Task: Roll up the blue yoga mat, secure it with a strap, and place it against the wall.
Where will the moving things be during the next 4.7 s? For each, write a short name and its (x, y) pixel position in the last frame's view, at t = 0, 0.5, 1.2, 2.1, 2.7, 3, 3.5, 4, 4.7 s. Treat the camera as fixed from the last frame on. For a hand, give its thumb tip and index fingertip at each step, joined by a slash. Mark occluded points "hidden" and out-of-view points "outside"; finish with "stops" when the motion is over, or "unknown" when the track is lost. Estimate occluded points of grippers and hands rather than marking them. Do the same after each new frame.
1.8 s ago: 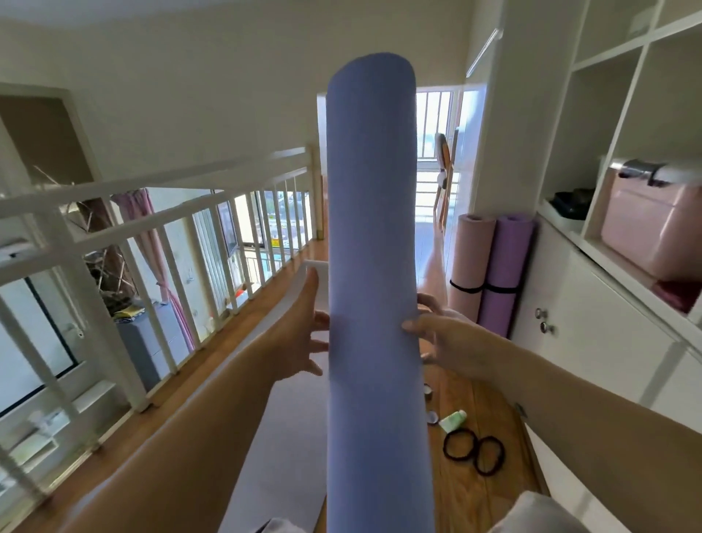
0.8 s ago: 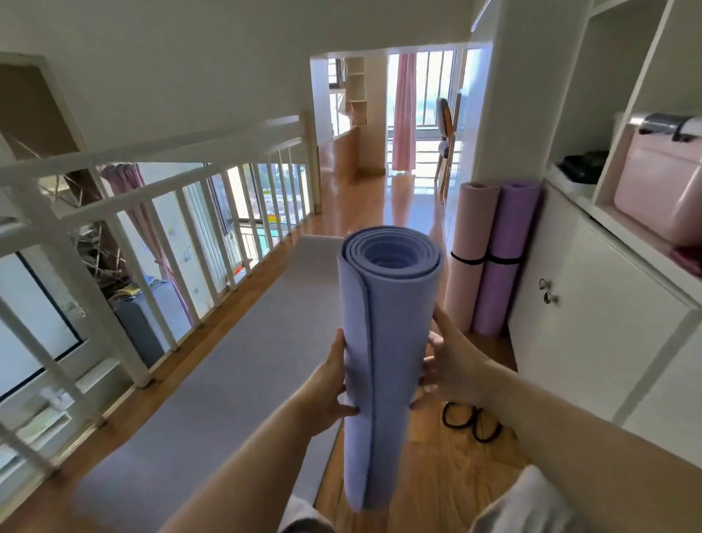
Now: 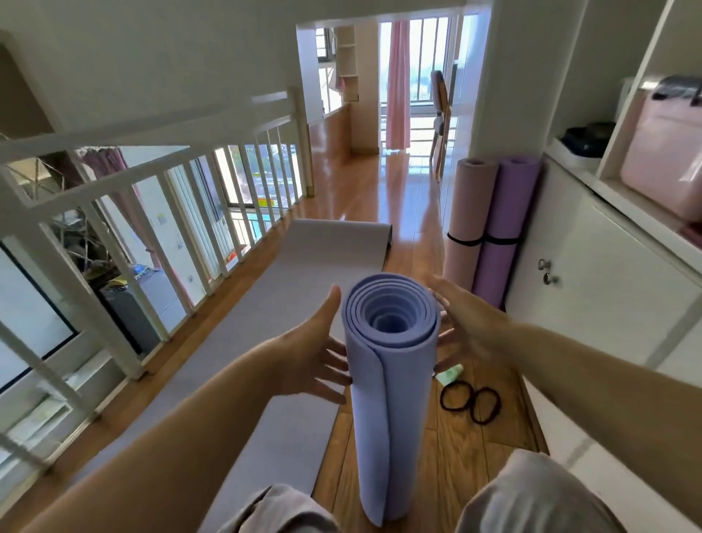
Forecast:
blue yoga mat: (389, 396) (414, 420) (388, 409) (396, 401) (401, 404) (398, 406) (406, 416) (408, 417) (402, 417)
left hand: (348, 293)/(360, 353) (409, 377)/(401, 356) (377, 321)/(368, 352) (377, 318)/(374, 331) (395, 322)/(392, 331) (391, 328)/(385, 337) (394, 334)/(385, 339) (400, 335)/(393, 340) (387, 341)/(384, 339)
right hand: (411, 279)/(401, 312) (415, 382)/(400, 354) (367, 335)/(369, 329) (406, 311)/(392, 314) (400, 295)/(415, 309) (395, 323)/(414, 328) (395, 338)/(400, 332) (399, 319)/(413, 330) (397, 343)/(405, 344)

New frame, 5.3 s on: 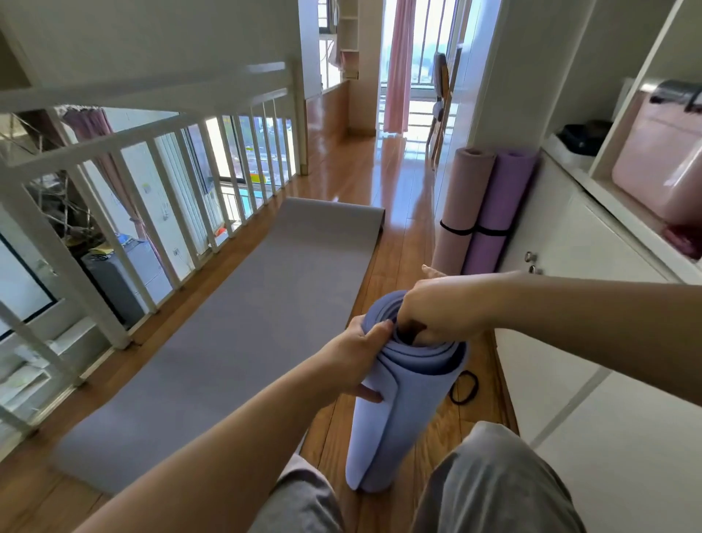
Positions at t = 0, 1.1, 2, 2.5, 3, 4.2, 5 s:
blue yoga mat: (401, 390) (394, 399) (409, 398) (391, 396) (388, 401) (403, 395) (407, 398)
left hand: (392, 320)/(380, 316) (382, 327)/(379, 327) (402, 322)/(393, 320) (378, 304)/(374, 311) (371, 309)/(373, 322) (393, 293)/(387, 309) (401, 288)/(389, 304)
right hand: (403, 337)/(417, 343) (398, 342)/(388, 353) (413, 351)/(421, 358) (382, 331)/(395, 342) (385, 339)/(386, 356) (425, 314)/(425, 314) (434, 300)/(437, 294)

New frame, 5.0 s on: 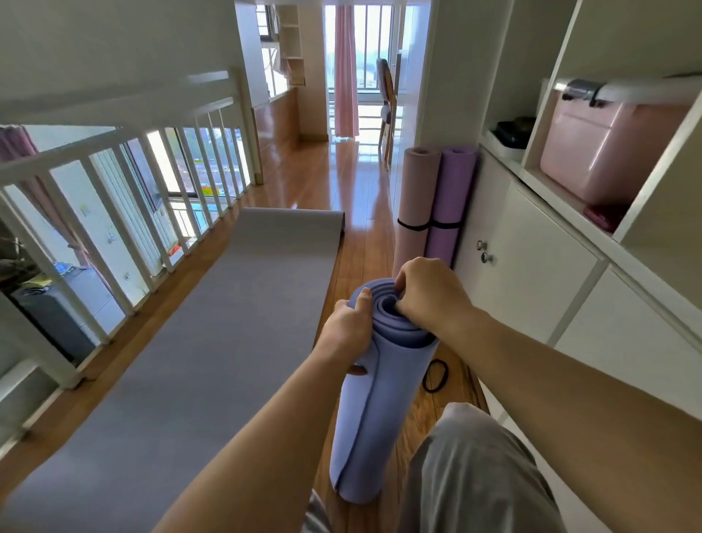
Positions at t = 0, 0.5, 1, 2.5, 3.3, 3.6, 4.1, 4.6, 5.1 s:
blue yoga mat: (380, 390) (381, 397) (380, 395) (361, 390) (370, 381) (361, 392) (363, 397) (365, 398) (382, 420)
left hand: (363, 286)/(354, 303) (371, 287)/(362, 305) (365, 287)/(357, 305) (335, 297)/(339, 309) (309, 322)/(319, 328) (253, 309)/(262, 324) (275, 326)/(288, 337) (313, 327)/(316, 333) (328, 339)/(321, 340)
right hand: (395, 293)/(398, 288) (409, 298)/(410, 295) (394, 302)/(403, 298) (340, 334)/(359, 330) (366, 350)/(387, 321) (364, 383)/(376, 336) (349, 291)/(365, 304) (345, 323)/(381, 328) (349, 363)/(386, 367)

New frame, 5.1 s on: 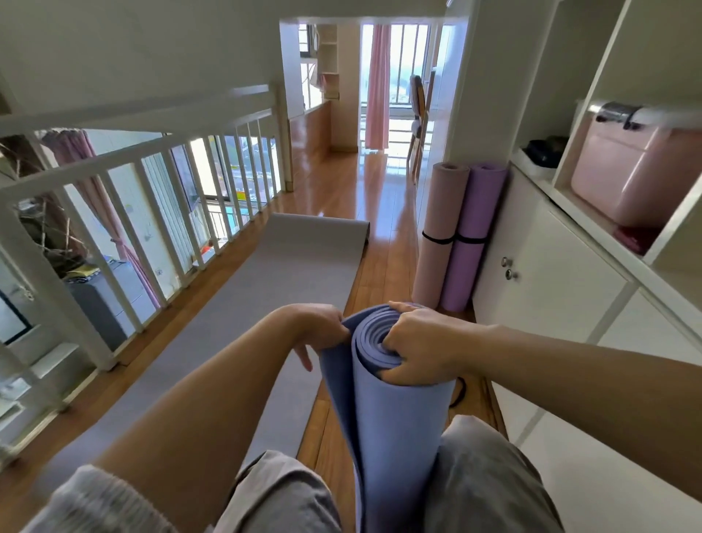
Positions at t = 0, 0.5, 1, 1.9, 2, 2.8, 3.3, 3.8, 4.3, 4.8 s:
blue yoga mat: (397, 420) (391, 397) (364, 387) (408, 364) (406, 365) (390, 381) (376, 373) (379, 372) (376, 367) (381, 370)
left hand: (349, 339)/(343, 340) (302, 273)/(309, 280) (268, 246)/(260, 246) (326, 317)/(329, 328) (360, 335)/(355, 347) (381, 319)/(408, 337) (361, 291)/(351, 311) (371, 288)/(343, 291) (366, 290)/(347, 263) (368, 282)/(357, 287)
right hand: (368, 361)/(404, 368) (373, 352)/(413, 355) (366, 347)/(394, 349) (413, 309)/(444, 316) (408, 302)/(437, 310) (349, 279)/(368, 299) (396, 264)/(382, 271) (384, 343)/(386, 332) (383, 319)/(376, 310) (393, 335)/(392, 329)

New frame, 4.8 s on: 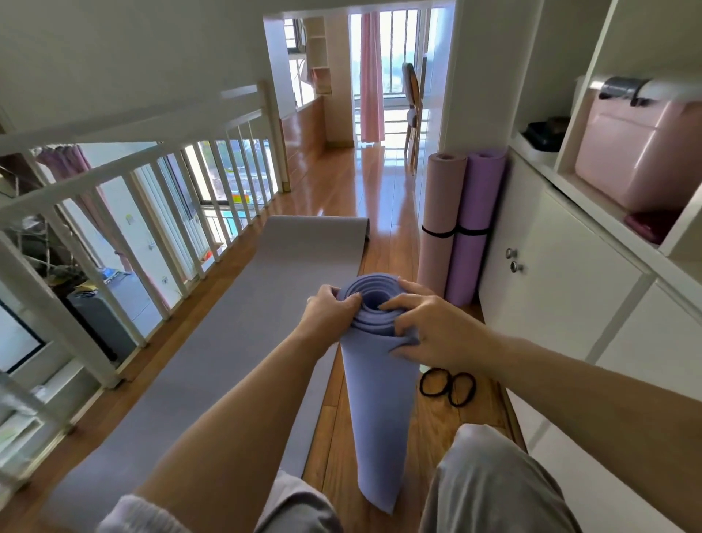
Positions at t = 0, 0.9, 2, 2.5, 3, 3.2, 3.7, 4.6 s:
blue yoga mat: (378, 387) (382, 401) (388, 419) (374, 333) (372, 273) (338, 282) (362, 305) (372, 338)
black elastic loop strap: (462, 389) (462, 389) (462, 389) (462, 389) (462, 389) (462, 389) (462, 389) (455, 376)
left hand: (361, 291)/(350, 296) (377, 295)/(376, 311) (394, 391)/(385, 329) (371, 332)/(376, 275) (365, 310)/(369, 278) (349, 299)/(352, 285) (395, 321)/(398, 312) (424, 363)/(439, 357)
right hand: (389, 349)/(388, 342) (409, 382)/(407, 373) (396, 367)/(404, 357) (396, 325)/(364, 263) (388, 307)/(377, 273) (364, 309)/(361, 278) (401, 327)/(411, 295) (456, 384)/(459, 380)

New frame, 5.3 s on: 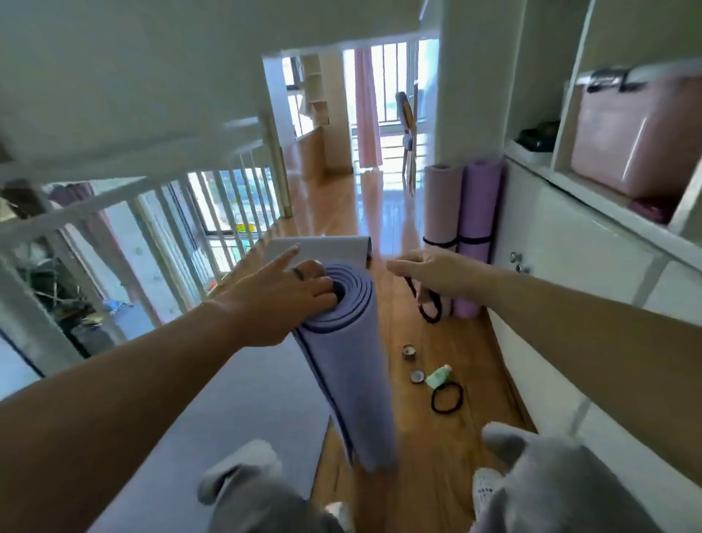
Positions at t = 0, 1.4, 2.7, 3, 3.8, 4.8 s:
blue yoga mat: (351, 365) outside outside outside (387, 411) (389, 343)
black elastic loop strap: (426, 299) (335, 340) (379, 518) outside (391, 429) (387, 414)
left hand: (281, 314)/(322, 302) (306, 327)/(310, 324) outside/(292, 457) outside/(315, 411) (352, 403)/(342, 373) (373, 408)/(363, 378)
right hand: (383, 262)/(383, 266) (353, 286)/(350, 299) (487, 492)/(445, 436) outside/(416, 443) (419, 417)/(413, 363) (415, 327)/(418, 306)

